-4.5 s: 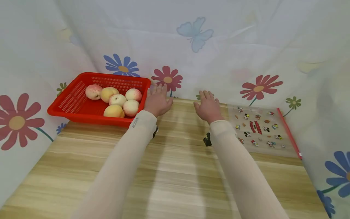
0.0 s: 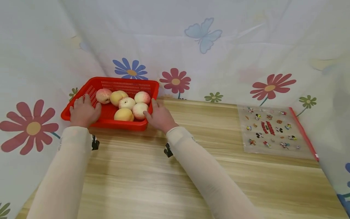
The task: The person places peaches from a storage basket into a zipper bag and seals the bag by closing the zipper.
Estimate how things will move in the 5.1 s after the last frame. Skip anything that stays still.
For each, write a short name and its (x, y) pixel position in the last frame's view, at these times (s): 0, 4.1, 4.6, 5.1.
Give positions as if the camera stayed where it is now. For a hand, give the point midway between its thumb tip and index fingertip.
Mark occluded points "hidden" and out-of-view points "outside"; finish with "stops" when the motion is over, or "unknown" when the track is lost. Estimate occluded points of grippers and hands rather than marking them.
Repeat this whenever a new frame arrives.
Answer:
red plastic basket of peaches: (113, 104) (126, 106) (130, 106) (135, 107)
right hand: (147, 105) (156, 109) (160, 110) (165, 111)

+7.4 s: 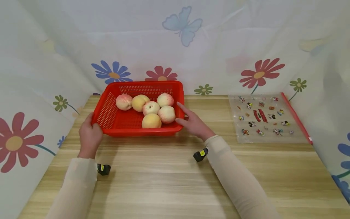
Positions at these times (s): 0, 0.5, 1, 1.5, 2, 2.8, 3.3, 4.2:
red plastic basket of peaches: (139, 109) (145, 109) (150, 109) (154, 108) (158, 108) (163, 108) (165, 108) (168, 108)
left hand: (91, 115) (97, 116) (103, 115) (108, 114) (113, 114) (117, 115) (120, 114) (125, 114)
right hand: (173, 111) (179, 110) (184, 110) (189, 110) (193, 109) (198, 109) (200, 109) (204, 109)

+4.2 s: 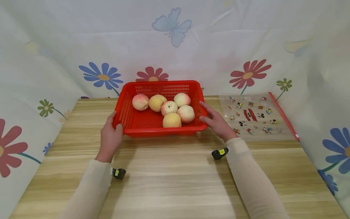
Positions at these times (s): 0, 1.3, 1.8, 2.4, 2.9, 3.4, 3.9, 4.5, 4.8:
right hand: (195, 109) (195, 110) (196, 111) (217, 102) (234, 102) (240, 107) (241, 114) (242, 118) (241, 119)

